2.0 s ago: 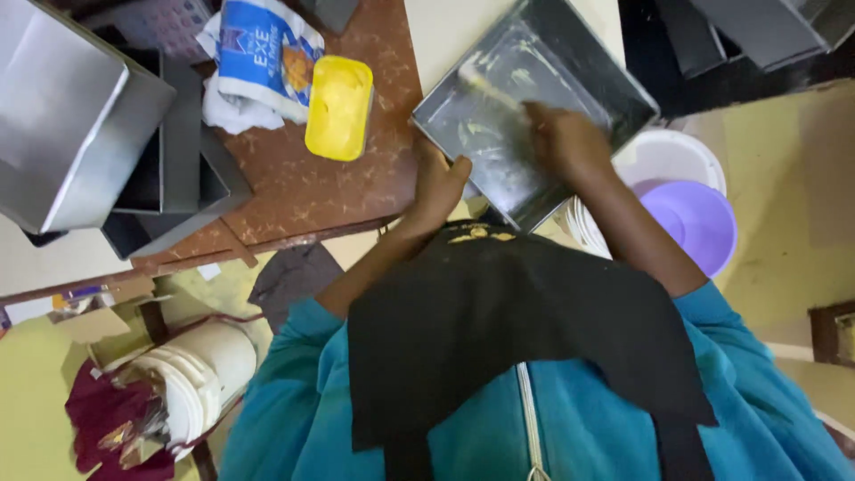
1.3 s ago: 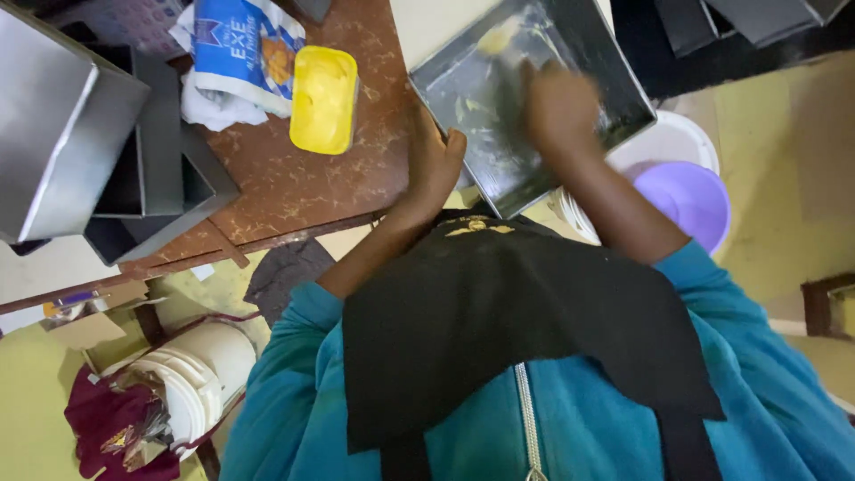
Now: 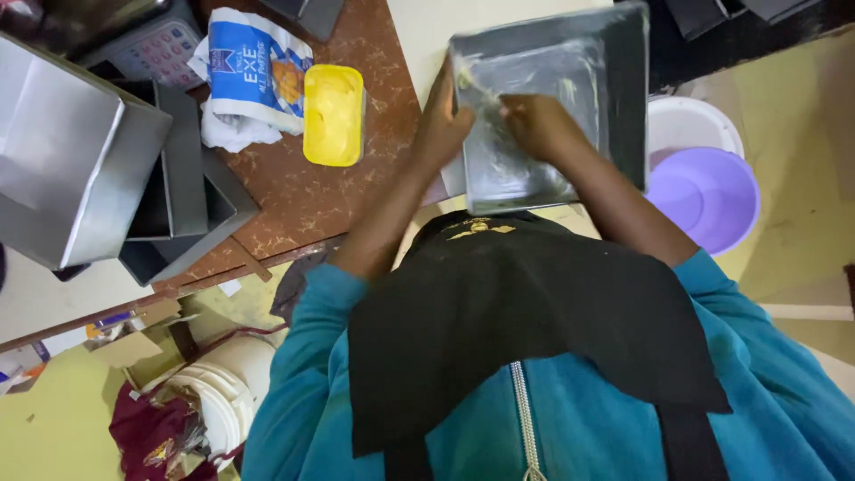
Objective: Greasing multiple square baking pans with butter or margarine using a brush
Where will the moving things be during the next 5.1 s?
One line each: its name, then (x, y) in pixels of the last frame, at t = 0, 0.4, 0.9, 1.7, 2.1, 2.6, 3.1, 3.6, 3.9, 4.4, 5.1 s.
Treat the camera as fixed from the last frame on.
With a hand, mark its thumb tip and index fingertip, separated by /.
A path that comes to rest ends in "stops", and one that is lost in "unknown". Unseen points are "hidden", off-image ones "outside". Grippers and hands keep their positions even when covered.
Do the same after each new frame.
dark square baking pan: (550, 110) (544, 91) (527, 82) (525, 79) (529, 81) (535, 89) (525, 99) (501, 90) (506, 81) (516, 78) (521, 84)
pastry brush with pale purple handle: (489, 96) (517, 36) (558, 15) (463, 88) (456, 96) (491, 65) (520, 37) (508, 32) (437, 128) (443, 94) (445, 82)
left hand: (466, 109)/(451, 47) (451, 133)/(390, 106) (449, 130)/(405, 94) (448, 125)/(401, 87) (452, 117)/(403, 74) (454, 103)/(425, 44) (428, 65)/(383, 49) (439, 146)/(390, 114) (437, 134)/(396, 101) (443, 122)/(403, 80) (438, 107)/(418, 58)
right hand: (510, 107)/(498, 99) (532, 62)/(522, 70) (551, 37)/(553, 48) (508, 113)/(493, 98) (495, 123)/(483, 103) (521, 101)/(508, 79) (540, 60)/(535, 67) (533, 74)/(531, 57) (480, 135)/(468, 129) (492, 111)/(472, 89) (491, 107)/(475, 83)

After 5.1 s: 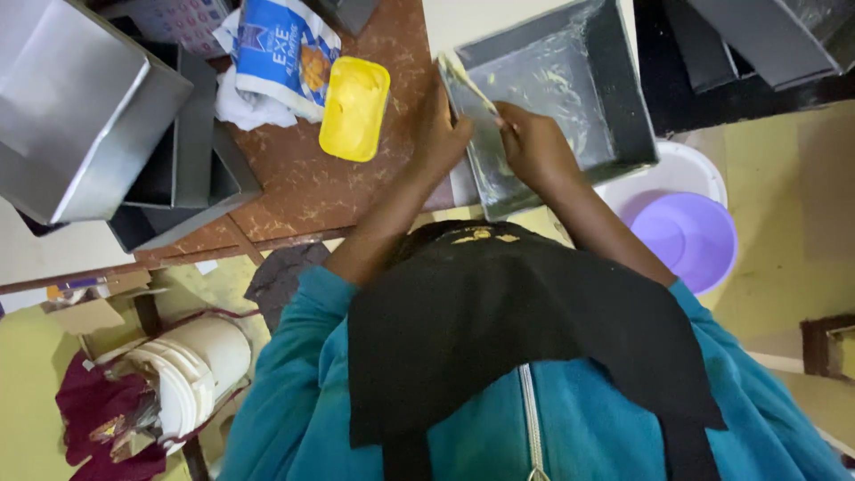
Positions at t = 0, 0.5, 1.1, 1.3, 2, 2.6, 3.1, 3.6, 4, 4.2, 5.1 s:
dark square baking pan: (548, 107) (538, 129) (532, 124) (530, 131) outside outside hidden hidden hidden hidden hidden
pastry brush with pale purple handle: (478, 94) (500, 85) (519, 173) (624, 130) outside (428, 33) (373, 83) (403, 100) (403, 100) (403, 100) hidden
left hand: (463, 117)/(450, 66) (469, 95)/(465, 43) (463, 74)/(446, 78) (466, 76)/(446, 94) (470, 76)/(471, 60) (360, 245)/(363, 227) (256, 374)/(259, 359) (213, 395)/(214, 388) (55, 372)/(67, 357) (41, 358)/(52, 341) outside
right hand: (515, 125)/(502, 99) (524, 110)/(515, 109) (550, 196)/(566, 203) (599, 182)/(620, 210) outside (489, 48)/(478, 43) (392, 115)/(392, 90) (85, 300)/(124, 286) outside outside (19, 137)/(15, 114)

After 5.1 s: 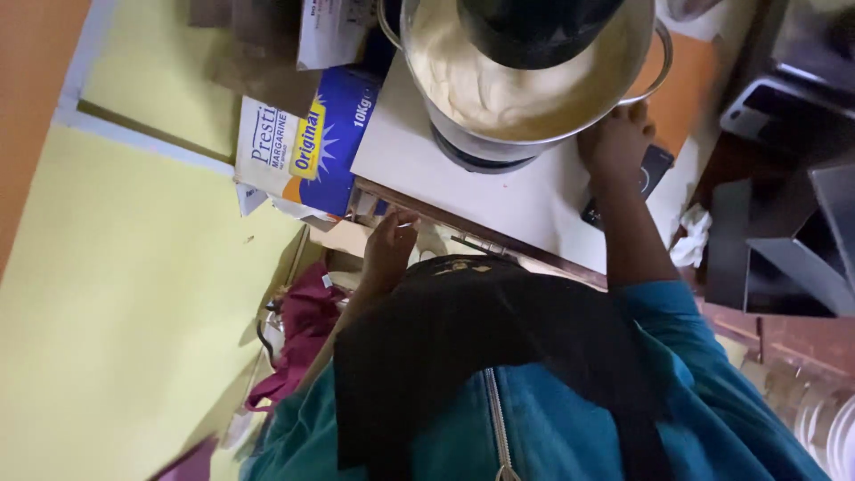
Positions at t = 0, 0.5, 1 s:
left hand: (415, 225)/(417, 216) (427, 214)/(427, 201) (432, 187)/(446, 182)
right hand: (591, 123)/(601, 102) (609, 149)/(614, 131) (646, 66)/(644, 83)

